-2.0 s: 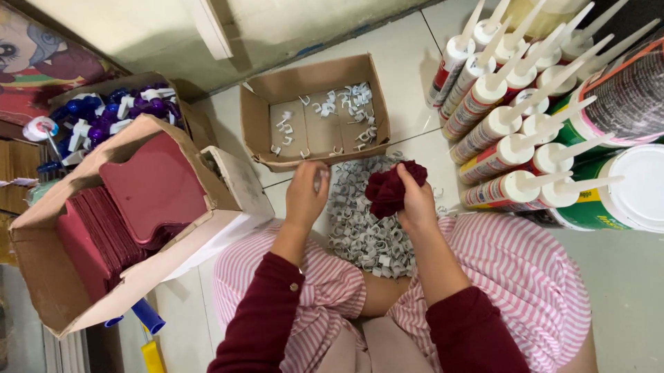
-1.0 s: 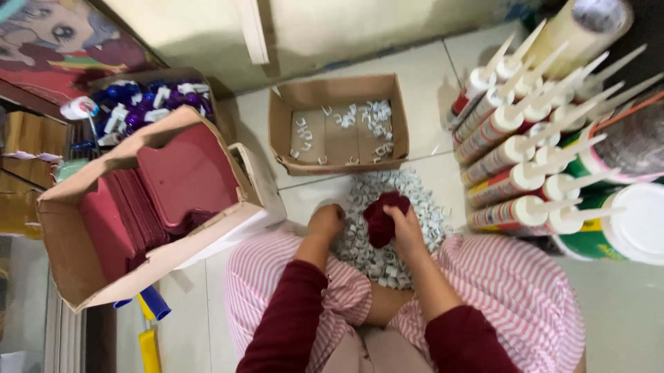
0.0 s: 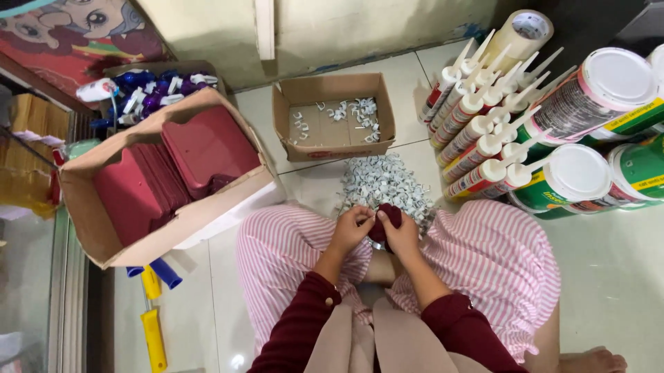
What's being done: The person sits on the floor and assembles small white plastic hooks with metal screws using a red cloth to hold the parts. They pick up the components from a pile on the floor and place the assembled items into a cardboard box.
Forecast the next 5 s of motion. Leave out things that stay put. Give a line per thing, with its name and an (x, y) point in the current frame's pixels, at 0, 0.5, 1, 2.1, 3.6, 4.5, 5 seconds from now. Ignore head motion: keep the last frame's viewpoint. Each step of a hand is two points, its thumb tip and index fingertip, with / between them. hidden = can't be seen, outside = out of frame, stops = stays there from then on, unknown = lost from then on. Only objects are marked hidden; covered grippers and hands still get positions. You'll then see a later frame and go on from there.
dark red cloth: (385, 221) (389, 219) (379, 211) (376, 204) (399, 185) (393, 191) (388, 194)
small white plastic hook: (369, 214) (367, 212) (367, 204) (358, 198) (343, 128) stops
left hand: (373, 218)/(372, 213) (366, 213)/(366, 212) (367, 202)/(369, 211) (348, 194)/(354, 206) (360, 191)/(360, 191) (371, 189)/(375, 189) (372, 183)/(377, 184)
right hand: (381, 213)/(386, 219) (381, 207)/(391, 207) (375, 198)/(377, 199) (379, 182)/(377, 191) (410, 166)/(408, 173) (404, 170)/(396, 179) (387, 168)/(390, 180)

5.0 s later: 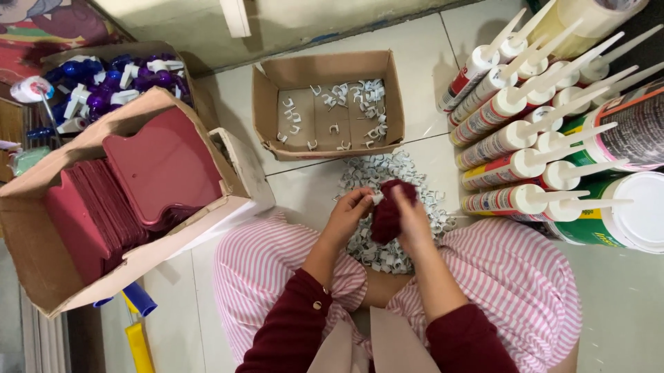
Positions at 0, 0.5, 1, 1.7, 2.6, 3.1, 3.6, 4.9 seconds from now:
dark red cloth: (390, 210) (391, 205) (387, 204) (382, 208) (377, 212) (387, 211) (401, 202) (400, 196)
left hand: (370, 196)/(377, 196) (380, 202)/(379, 189) (369, 203)/(374, 204) (365, 197)/(366, 214) (361, 194)/(364, 211) (377, 204)/(377, 208) (378, 199)/(377, 198) (344, 188)/(340, 182)
right hand: (388, 182)/(393, 189) (383, 190)/(387, 202) (371, 197)/(383, 200) (366, 201)/(377, 201) (371, 202)/(370, 202) (383, 193)/(381, 197) (420, 174)/(412, 185) (409, 173)/(406, 177)

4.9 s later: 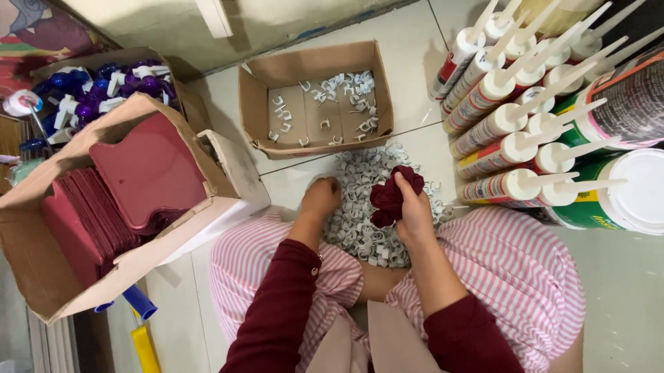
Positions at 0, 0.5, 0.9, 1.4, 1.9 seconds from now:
dark red cloth: (392, 196) (393, 195) (371, 205) (376, 200) (375, 200)
left hand: (338, 190)/(335, 184) (338, 190)/(339, 186) (349, 190)/(353, 190) (366, 209)/(369, 211) (359, 200)/(361, 197)
right hand: (399, 173)/(397, 176) (396, 174)/(394, 176) (358, 190)/(367, 194) (368, 189)/(373, 208) (369, 197)/(368, 191)

